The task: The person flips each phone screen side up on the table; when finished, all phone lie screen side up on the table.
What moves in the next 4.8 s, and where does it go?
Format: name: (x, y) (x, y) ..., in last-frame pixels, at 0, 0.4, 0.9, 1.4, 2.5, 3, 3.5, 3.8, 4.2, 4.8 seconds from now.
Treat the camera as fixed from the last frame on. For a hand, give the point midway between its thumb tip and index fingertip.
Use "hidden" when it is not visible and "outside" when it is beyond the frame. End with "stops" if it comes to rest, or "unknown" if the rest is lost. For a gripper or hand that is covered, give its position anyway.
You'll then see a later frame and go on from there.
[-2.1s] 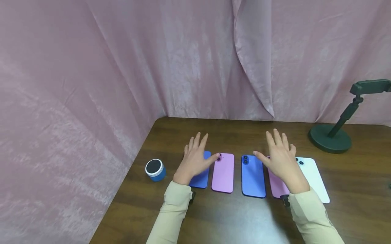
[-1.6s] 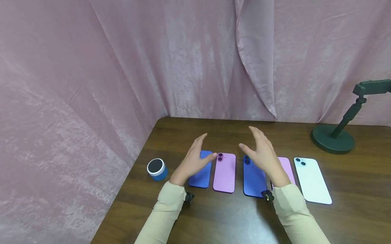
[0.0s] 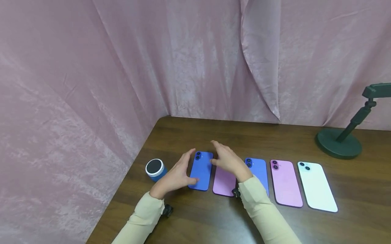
left hand: (195, 163) (196, 167) (196, 171) (197, 174) (196, 175) (203, 169) (200, 167) (199, 166) stops
right hand: (209, 150) (206, 153) (206, 157) (204, 158) (204, 151) (202, 151) (203, 150) (202, 153) (197, 157) (196, 157)

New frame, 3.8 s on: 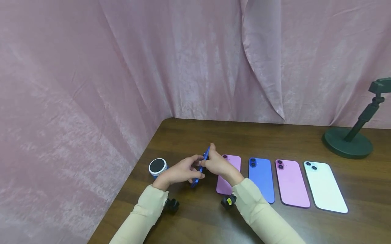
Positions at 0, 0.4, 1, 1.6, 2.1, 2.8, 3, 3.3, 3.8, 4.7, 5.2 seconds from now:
left hand: (203, 166) (203, 165) (200, 165) (194, 169) (195, 172) (195, 175) (194, 175) (196, 174) (201, 158) (220, 171) (224, 179)
right hand: (205, 152) (200, 156) (200, 156) (200, 160) (201, 161) (199, 162) (198, 162) (200, 162) (205, 151) (229, 152) (230, 156)

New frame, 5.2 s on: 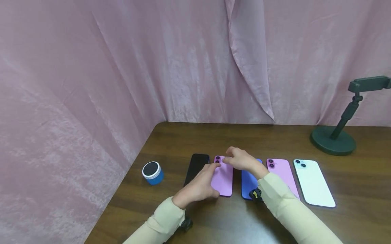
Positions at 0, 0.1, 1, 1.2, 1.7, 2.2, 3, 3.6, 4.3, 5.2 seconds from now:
pink phone: (222, 176) (222, 176) (222, 177) (222, 176) (223, 175) (221, 175) (216, 171) (213, 171) (215, 172) (221, 174)
left hand: (218, 179) (217, 180) (214, 180) (214, 179) (216, 179) (221, 172) (213, 167) (214, 167) (211, 167) (214, 173)
right hand: (223, 157) (222, 157) (220, 158) (220, 157) (223, 153) (222, 152) (215, 151) (213, 159) (216, 160) (221, 160)

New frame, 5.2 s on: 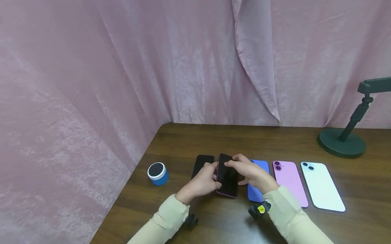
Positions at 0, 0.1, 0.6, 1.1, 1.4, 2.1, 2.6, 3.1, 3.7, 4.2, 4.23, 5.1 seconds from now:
left hand: (219, 174) (220, 175) (220, 173) (221, 174) (221, 173) (235, 161) (251, 174) (256, 189) (254, 193) (254, 193) (254, 193) (256, 184)
right hand: (226, 161) (226, 161) (227, 161) (227, 163) (228, 163) (242, 154) (254, 155) (255, 159) (252, 162) (252, 163) (252, 163) (254, 160)

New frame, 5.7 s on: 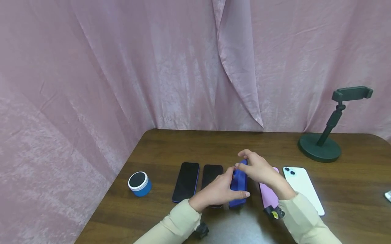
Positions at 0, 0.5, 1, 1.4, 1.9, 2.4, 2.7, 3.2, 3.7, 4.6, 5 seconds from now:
blue phone: (239, 184) (235, 183) (231, 183) (231, 181) (239, 180) (239, 182) (240, 184) stops
left hand: (241, 179) (236, 178) (233, 179) (230, 179) (232, 180) (232, 184) (232, 185) (232, 185) (234, 186) (233, 181) (236, 186)
right hand: (235, 161) (232, 159) (227, 167) (227, 168) (234, 171) (235, 172) (234, 173) (235, 173) (236, 173) (236, 181) (237, 181)

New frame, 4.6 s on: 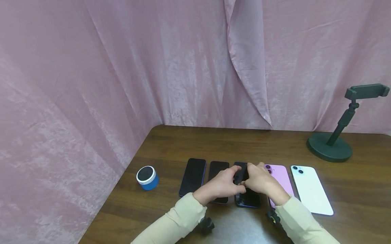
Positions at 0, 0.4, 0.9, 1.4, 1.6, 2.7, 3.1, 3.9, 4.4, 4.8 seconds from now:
pink phone: (281, 187) (281, 187) (281, 187) (281, 187) (281, 187) (280, 188) (281, 188) (280, 184) (278, 184) (274, 182)
left hand: (240, 178) (243, 183) (244, 175) (257, 170) (263, 172) (274, 190) (272, 197) (273, 197) (276, 182) (272, 176)
right hand: (243, 178) (244, 179) (243, 164) (261, 157) (267, 159) (275, 171) (276, 169) (274, 162) (273, 160) (269, 159)

